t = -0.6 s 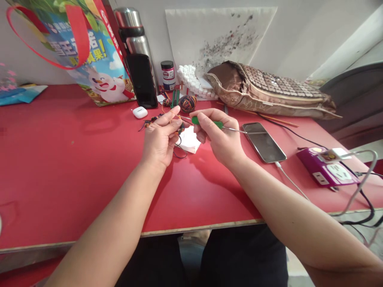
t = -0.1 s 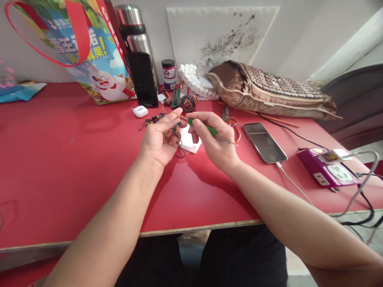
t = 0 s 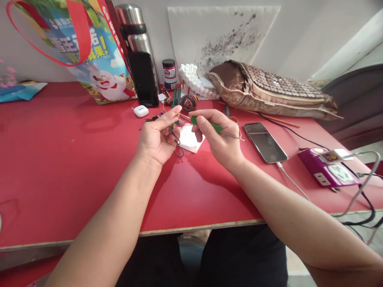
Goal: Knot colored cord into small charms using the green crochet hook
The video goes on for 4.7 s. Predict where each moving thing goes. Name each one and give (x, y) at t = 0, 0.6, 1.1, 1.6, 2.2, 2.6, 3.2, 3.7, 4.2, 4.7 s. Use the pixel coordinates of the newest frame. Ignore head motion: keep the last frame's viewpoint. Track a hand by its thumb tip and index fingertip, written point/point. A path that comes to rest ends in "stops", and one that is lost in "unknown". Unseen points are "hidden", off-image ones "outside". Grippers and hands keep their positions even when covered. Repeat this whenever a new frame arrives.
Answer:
green crochet hook: (211, 126) (221, 122) (224, 122) (217, 126) (225, 120) (224, 120) (228, 118) (231, 118) (223, 124) (228, 122)
multicolored knotted cord charm: (173, 128) (164, 129) (164, 130) (186, 131) (189, 125) (188, 124) (187, 123) (188, 123) (190, 122) (192, 125)
left hand: (178, 117)/(179, 108) (172, 119)/(181, 108) (175, 121)/(181, 110) (194, 123)/(195, 114) (198, 126)/(197, 113) (193, 122)/(198, 111) (199, 126)/(197, 101) (198, 124)/(196, 102) (202, 126)/(197, 102) (192, 123)/(201, 111)
right hand: (196, 117)/(190, 118) (204, 112)/(197, 120) (205, 112)/(200, 119) (196, 117)/(194, 121) (202, 112)/(200, 110) (203, 112)/(201, 113) (207, 113)/(205, 114) (205, 110)/(202, 113) (196, 121)/(191, 118) (194, 118)/(202, 124)

